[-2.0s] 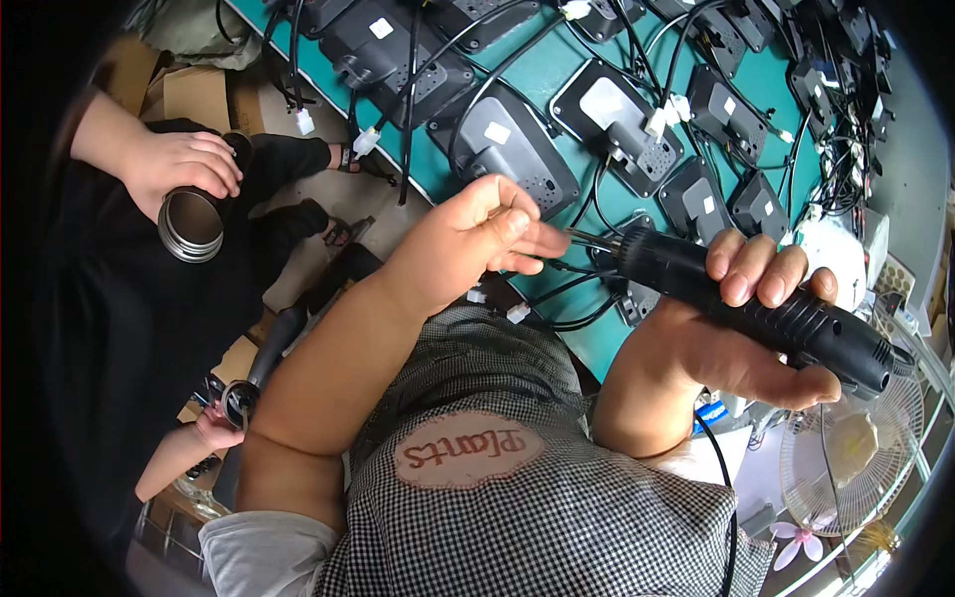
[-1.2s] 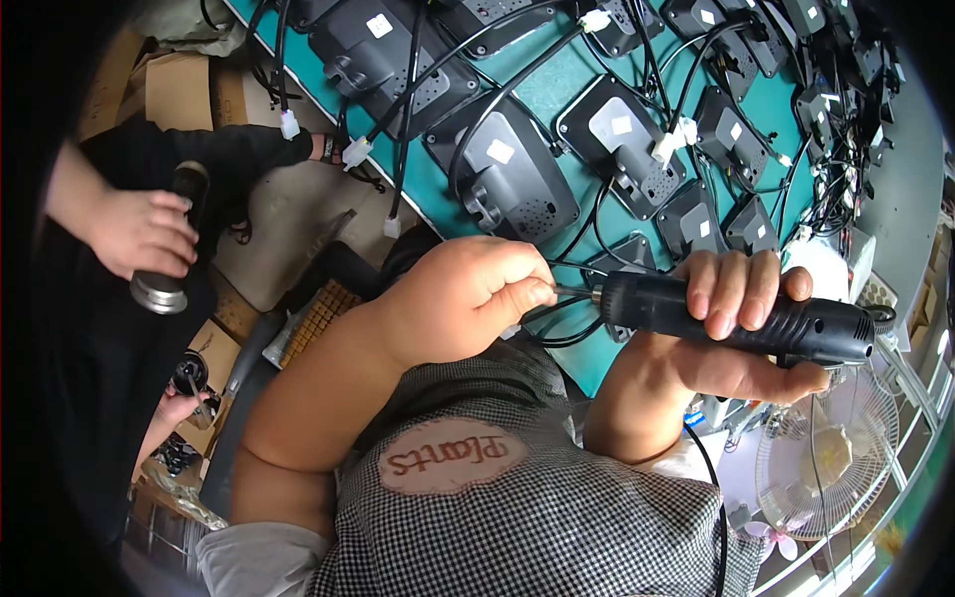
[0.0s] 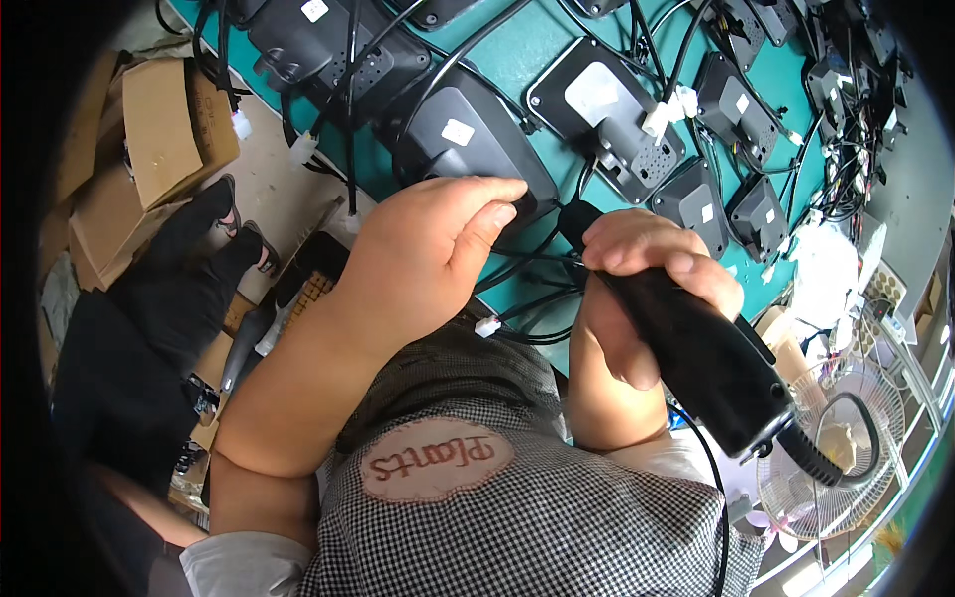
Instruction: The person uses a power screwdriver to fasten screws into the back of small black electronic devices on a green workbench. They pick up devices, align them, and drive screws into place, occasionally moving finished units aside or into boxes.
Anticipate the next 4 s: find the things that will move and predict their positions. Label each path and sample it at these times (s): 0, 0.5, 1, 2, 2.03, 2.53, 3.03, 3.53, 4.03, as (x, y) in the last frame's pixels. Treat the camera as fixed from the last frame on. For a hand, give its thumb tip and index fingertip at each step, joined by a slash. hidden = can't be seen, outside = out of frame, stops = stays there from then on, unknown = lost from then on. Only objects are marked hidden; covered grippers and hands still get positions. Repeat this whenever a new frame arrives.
black power screwdriver: (680, 331) (748, 335) (717, 324) (743, 298) (744, 299) (776, 279) (709, 212) (622, 243) (720, 202)
black device with cable: (470, 148) (470, 148) (470, 148) (470, 148) (470, 148) (481, 155) (507, 206) (499, 206) (496, 204)
left hand: (498, 206)/(513, 185) (387, 155)/(520, 179) (447, 227)/(494, 230) (473, 209)/(481, 237) (478, 209)/(484, 238) (455, 155)/(422, 105) (483, 215)/(455, 149) (477, 214)/(455, 150) (472, 186)/(468, 158)
right hand: (619, 407)/(692, 266) (826, 456)/(862, 313) (787, 468)/(821, 289) (837, 430)/(858, 260) (838, 430)/(861, 262) (862, 424)/(885, 251) (753, 347)/(768, 152) (528, 351)/(620, 131) (813, 309)/(780, 143)

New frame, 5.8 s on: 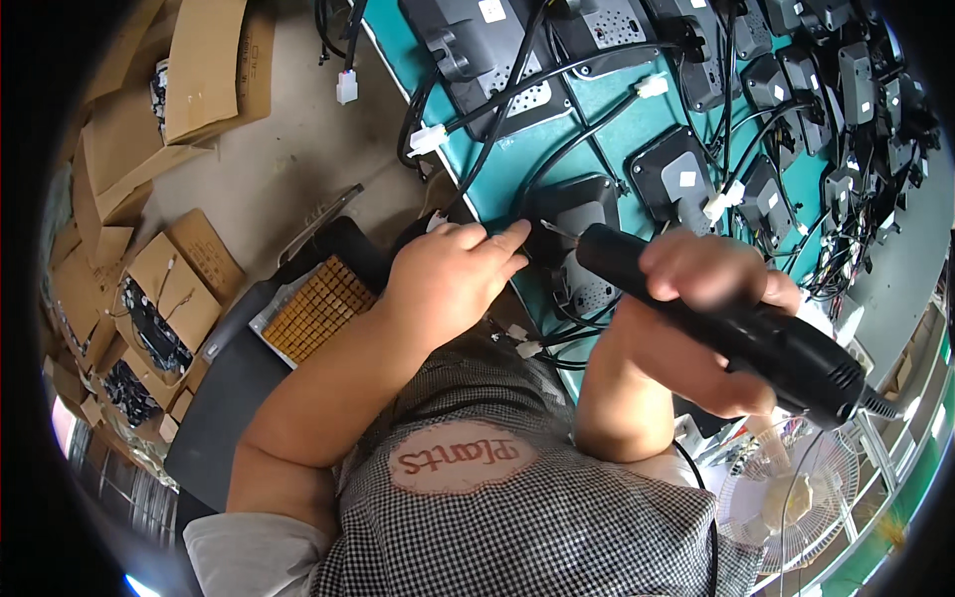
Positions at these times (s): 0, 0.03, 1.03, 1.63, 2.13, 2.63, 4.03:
black power screwdriver: (719, 321) (717, 320) (735, 296) (755, 391) (756, 391) (749, 415) (703, 413)
black device with cable: (575, 239) (575, 238) (614, 239) (636, 238) (636, 238) (636, 238) (631, 219)
left hand: (514, 266)/(526, 229) (513, 265)/(525, 228) (576, 277)/(595, 218) (582, 219)/(645, 250) (617, 307)/(609, 316) (618, 309)/(640, 267) (626, 285)/(634, 276)
right hand: (757, 442)/(789, 282) (741, 440)/(777, 278) (689, 356)/(747, 226) (782, 481)/(818, 375) (784, 467)/(810, 377) (779, 487)/(804, 408) (667, 463)/(716, 390)

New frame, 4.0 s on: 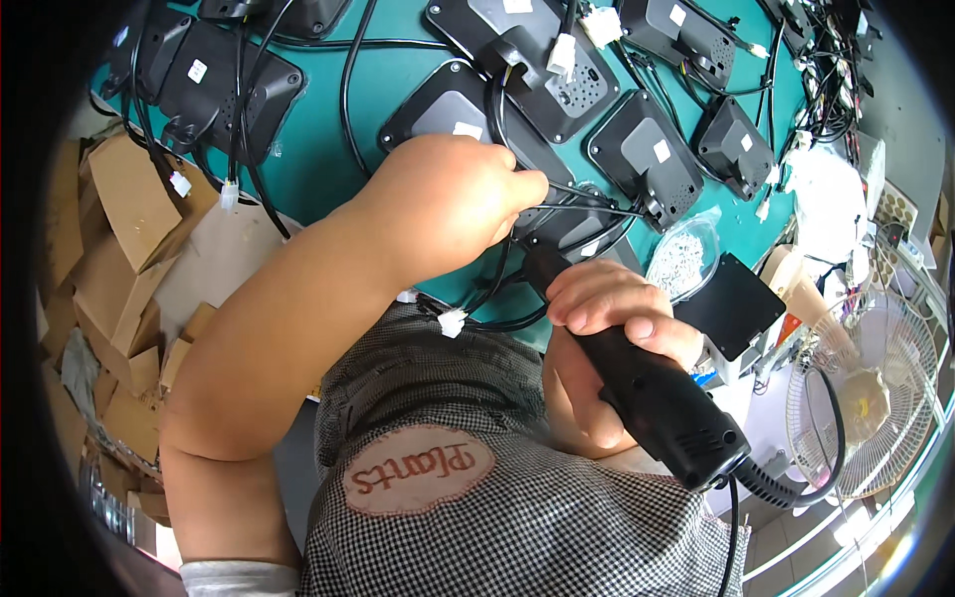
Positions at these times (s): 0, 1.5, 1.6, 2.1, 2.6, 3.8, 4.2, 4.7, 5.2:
black power screwdriver: (634, 370) (570, 404) (575, 398) (724, 328) (838, 361) (811, 261) (756, 197) (643, 101) (484, 185)
black device with cable: (470, 131) (471, 139) (470, 140) (473, 131) (515, 167) stops
black device with cable: (227, 93) (227, 93) (227, 93) (227, 93) (227, 93) (228, 88) (325, 117) (344, 132) (342, 135)
left hand: (502, 212)/(504, 196) (502, 212)/(495, 203) (504, 216)/(496, 206) (510, 207)/(510, 187) (277, 78)/(509, 81) (171, 153)/(179, 83) (274, 182)/(292, 135) (308, 201)/(322, 152) (307, 206)/(324, 154)
right hand: (589, 457)/(649, 326) (533, 378)/(550, 370) (544, 375)/(562, 367) (710, 394)/(734, 275) (863, 485)/(938, 302) (919, 398)/(931, 169) (900, 363)/(851, 105) (698, 184)/(675, 14) (363, 273)/(422, 63)

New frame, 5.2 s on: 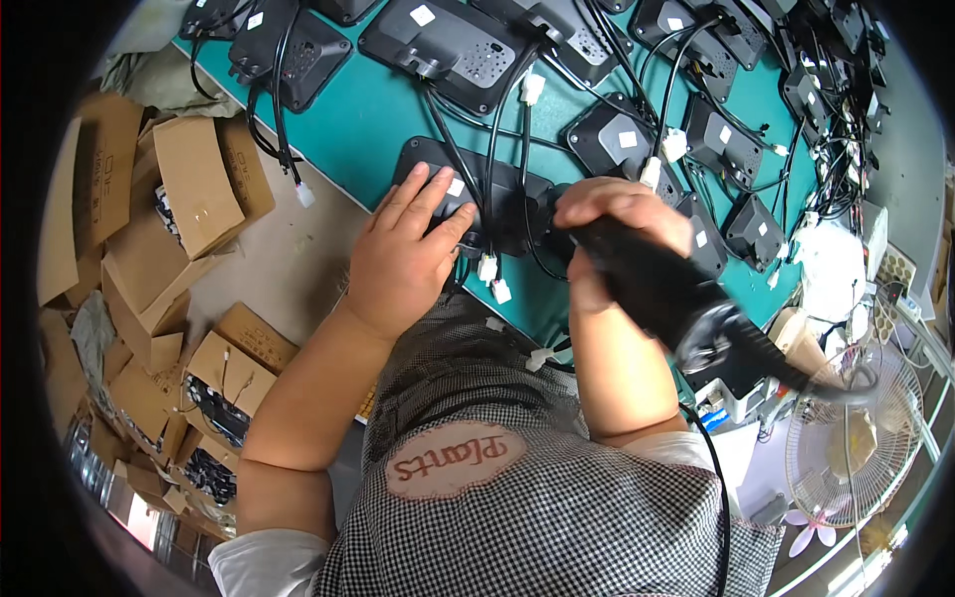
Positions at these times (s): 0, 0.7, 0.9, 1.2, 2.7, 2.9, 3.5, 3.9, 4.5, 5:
black power screwdriver: (645, 278) (763, 304) (814, 441) (799, 462) (773, 408) (753, 395) (648, 340) (574, 371) (625, 324) (593, 266)
left hand: (443, 246)/(472, 210) (416, 240)/(465, 205) (636, 304)/(665, 279) (691, 350)/(716, 331) (632, 339)/(624, 355) (602, 345)/(586, 338) (477, 246)/(462, 199) (478, 250)/(466, 202) (351, 215)/(450, 201) (381, 232)/(440, 222)
right hand: (568, 309)/(617, 205) (737, 304)/(750, 249) (812, 475)/(831, 417) (794, 504)/(819, 453) (808, 465)/(832, 396) (801, 457)/(818, 376) (634, 409)/(668, 296) (534, 406)/(570, 317) (743, 484)/(719, 273) (739, 395)/(657, 184)

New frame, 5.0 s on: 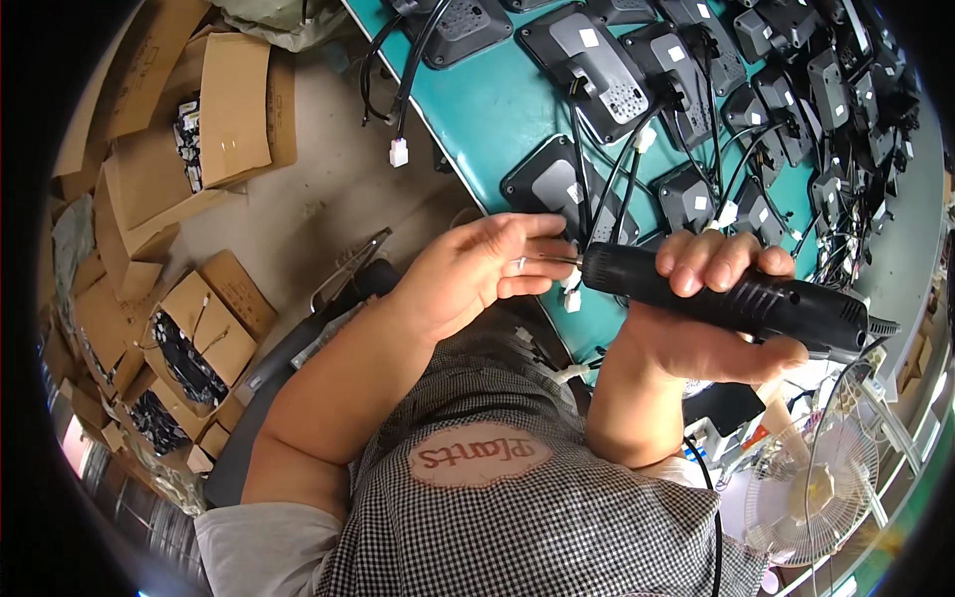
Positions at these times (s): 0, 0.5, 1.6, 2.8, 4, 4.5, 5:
black power screwdriver: (725, 296) (725, 281) (743, 245) (657, 204) (694, 257) (709, 258) (686, 262)
left hand: (516, 219)/(557, 227) (534, 241)/(541, 254) (561, 197)/(561, 219) (532, 216)/(532, 173) (478, 199)/(553, 184) (526, 233)/(539, 242) (498, 222)/(505, 201)
right hand: (797, 388)/(782, 257) (805, 363)/(778, 243) (841, 326)/(814, 205) (622, 262)/(657, 131) (794, 350)/(745, 212) (809, 338)/(767, 212) (781, 375)/(753, 215)

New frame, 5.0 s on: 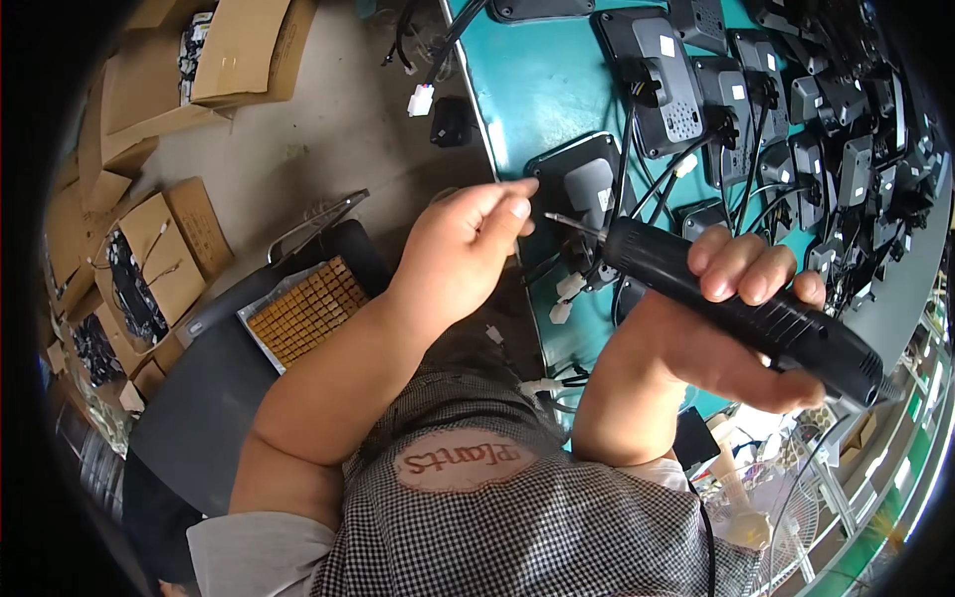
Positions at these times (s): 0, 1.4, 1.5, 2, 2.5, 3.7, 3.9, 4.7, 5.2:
black power screwdriver: (742, 306) (810, 380) (810, 398) (765, 507) (732, 524) (715, 516) stops
black device with cable: (585, 194) (599, 212) (594, 214) (513, 221) (798, 295) (795, 253) (788, 237) (831, 272) (824, 359)
black device with cable: hidden (754, 268) (754, 268) (754, 268) (754, 268) (754, 268) (754, 268) (836, 277) (834, 285)
left hand: (524, 207)/(532, 185) (548, 246)/(546, 200) (548, 251)/(539, 203) (488, 239)/(468, 220) (790, 300)/(768, 296) (747, 294)/(736, 289) (744, 288)/(731, 289) (854, 273)/(847, 264) (931, 363)/(901, 356)
right hand: (803, 433)/(825, 280) (818, 435)/(834, 339) (821, 453)/(838, 362) (770, 537)/(783, 490) (734, 546)/(744, 510) (716, 534)/(722, 504) (715, 535)/(721, 504) (706, 539)/(714, 511) (713, 539)/(727, 512)

